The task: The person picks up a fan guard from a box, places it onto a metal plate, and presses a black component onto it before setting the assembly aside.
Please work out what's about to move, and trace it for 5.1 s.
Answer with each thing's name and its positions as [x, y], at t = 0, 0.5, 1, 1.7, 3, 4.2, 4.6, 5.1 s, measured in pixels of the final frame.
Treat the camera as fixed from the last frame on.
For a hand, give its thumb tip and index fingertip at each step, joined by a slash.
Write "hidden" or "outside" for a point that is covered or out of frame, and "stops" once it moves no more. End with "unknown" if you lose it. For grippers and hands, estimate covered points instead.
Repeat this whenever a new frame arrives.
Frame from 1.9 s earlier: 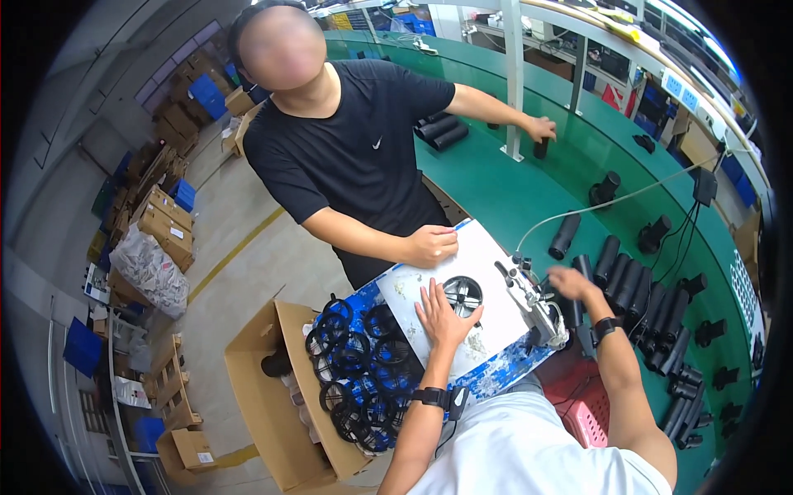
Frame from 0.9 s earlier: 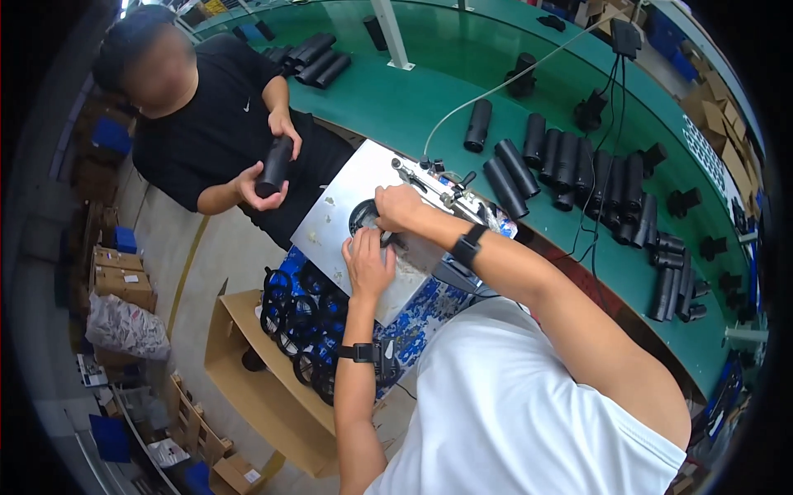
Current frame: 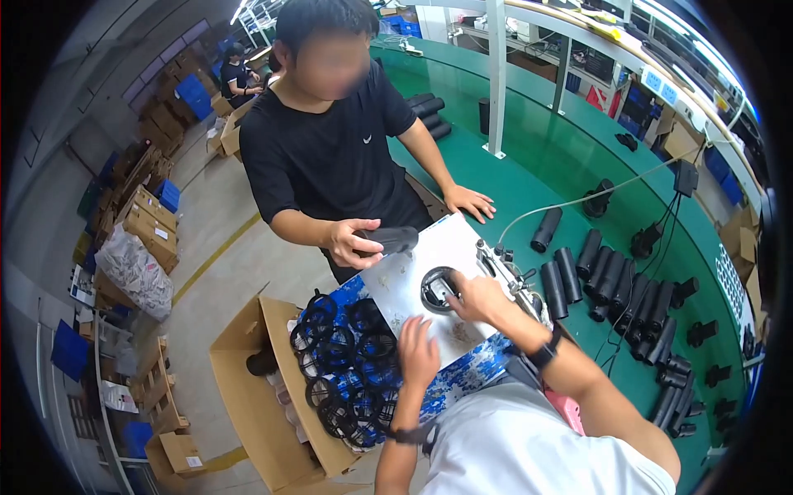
black ring fan guard: hidden [335, 408] [346, 426] [419, 399] [459, 348] [456, 338] [456, 335] [439, 285]
left hand: [431, 341]/[427, 325] [348, 421]/[340, 416] [362, 422]/[373, 432] [415, 400]/[406, 388] [463, 359]/[449, 347] [458, 342]/[445, 329] [452, 338]/[439, 324] [430, 283]/[423, 261]
right hand: [450, 301]/[458, 290] [487, 377]/[481, 372] [482, 383]/[476, 376] [447, 389]/[435, 362] [466, 353]/[462, 338] [463, 346]/[464, 328] [461, 341]/[460, 321] [445, 282]/[440, 259]

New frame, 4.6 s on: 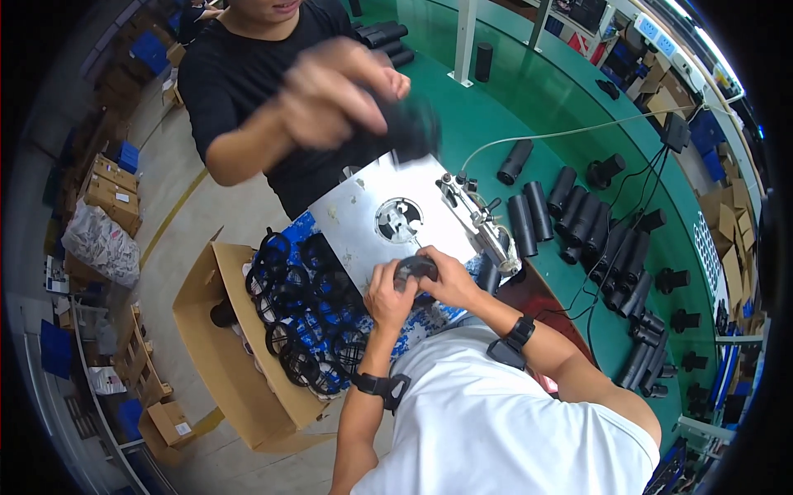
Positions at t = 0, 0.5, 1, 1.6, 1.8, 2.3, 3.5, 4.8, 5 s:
black ring fan guard: [415, 272] [396, 217] [397, 221] [401, 217] [388, 221] stops
black plastic tube: [489, 275] [489, 275] [489, 275] [489, 275] [489, 275] [489, 275] [489, 275] [489, 275] [488, 257]
left hand: [411, 276]/[397, 260] [387, 215]/[379, 191] [414, 238]/[373, 205] [403, 240]/[386, 213] [393, 251]/[393, 231] [403, 246]/[400, 239] [388, 340]/[386, 331] [423, 346]/[423, 341] [418, 341]/[420, 338]
right hand: [421, 280]/[420, 257] [403, 213]/[397, 188] [494, 209]/[487, 205] [479, 175]/[470, 169] [401, 213]/[401, 207] [399, 207]/[394, 190] [450, 311]/[447, 305] [479, 308]/[480, 299] [484, 290]/[496, 279]

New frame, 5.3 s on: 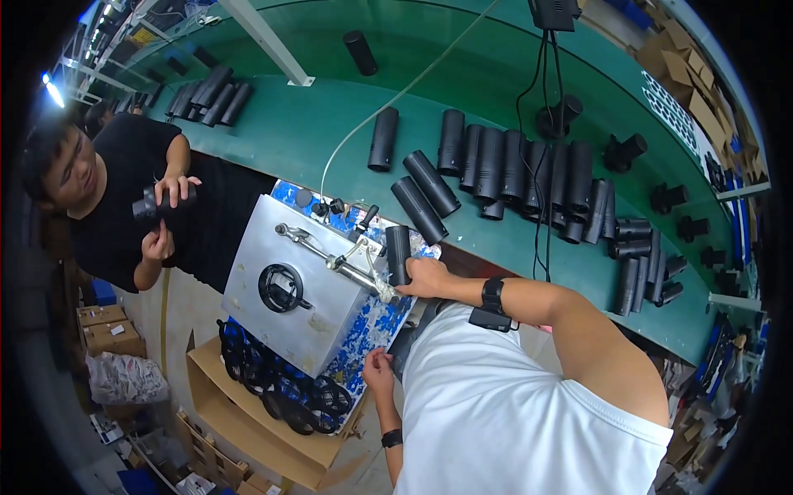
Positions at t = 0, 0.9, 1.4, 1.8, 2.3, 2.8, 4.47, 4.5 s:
black plastic tube: [398, 254] [412, 126] [398, 137] stops
pair of black plastic tubes: [425, 196] [425, 196] [425, 196] [416, 187] [417, 194] [416, 140] [422, 137] [422, 136]
right hand: [398, 292]/[415, 273] [402, 144]/[418, 151] [409, 149]/[418, 144] [408, 216]/[417, 179] [410, 232]/[423, 194] [402, 144]/[424, 141] [416, 132]/[420, 114] [420, 132]/[423, 113]

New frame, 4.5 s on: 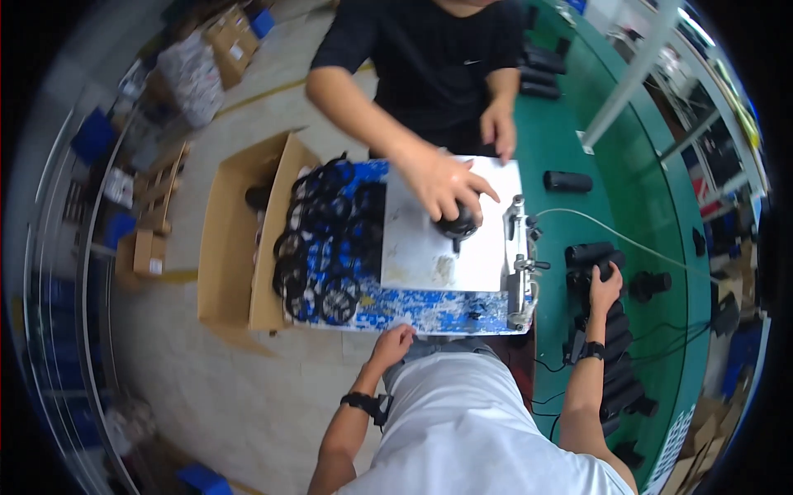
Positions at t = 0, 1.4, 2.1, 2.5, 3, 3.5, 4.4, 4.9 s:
black ring fan guard: [338, 301] [342, 288] [437, 241] [456, 233] [460, 214] [458, 216] [460, 220] [459, 213]
left hand: [408, 335]/[411, 332] [343, 278]/[361, 282] [425, 238]/[422, 228] [448, 243]/[442, 217] [447, 212]/[446, 191] [457, 239]/[432, 196] [440, 238]/[450, 224] [439, 246]/[445, 231]
right hand: [598, 268]/[611, 262] [458, 308]/[454, 265] [437, 250]/[442, 232] [453, 244]/[465, 229] [468, 217]/[479, 197] [497, 258]/[499, 242] [452, 209]/[454, 200] [456, 203]/[457, 200]

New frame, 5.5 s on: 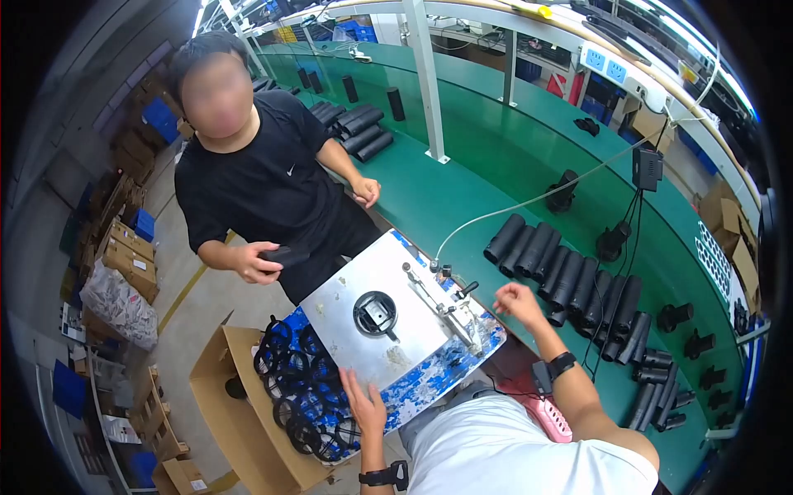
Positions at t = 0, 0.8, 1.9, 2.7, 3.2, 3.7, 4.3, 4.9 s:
left hand: [371, 387]/[351, 370] [363, 372]/[340, 363] stops
right hand: [498, 295]/[496, 296] [496, 304]/[494, 319] stops

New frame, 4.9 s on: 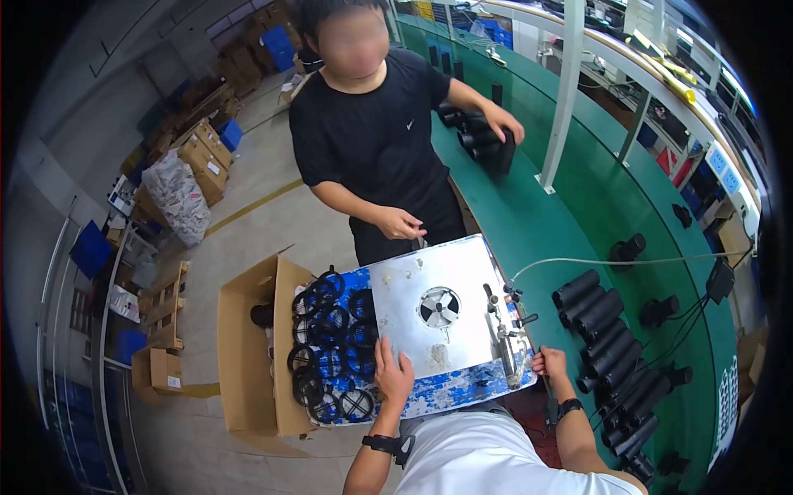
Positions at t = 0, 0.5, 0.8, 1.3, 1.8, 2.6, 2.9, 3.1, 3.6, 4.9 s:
black ring fan guard: [356, 405] [356, 405] [356, 405] [355, 402] [363, 406] [400, 340] [417, 327] [426, 322] [441, 303] [439, 302]
left hand: [402, 355]/[383, 338] [404, 354]/[385, 336] [397, 359]/[378, 342] [341, 387]/[330, 388] [357, 415]/[343, 411] [377, 334]/[390, 336] [403, 317]/[411, 313] [429, 325]/[424, 304] [436, 303]/[434, 278] [451, 326]/[425, 283]
right hand: [542, 346]/[536, 358] [543, 345]/[536, 356] [536, 347]/[530, 359] [548, 340]/[545, 350] [523, 395]/[519, 396] [406, 339]/[407, 324] [421, 336]/[423, 320] [434, 327]/[437, 315] [450, 303]/[454, 283] [530, 315]/[532, 313]

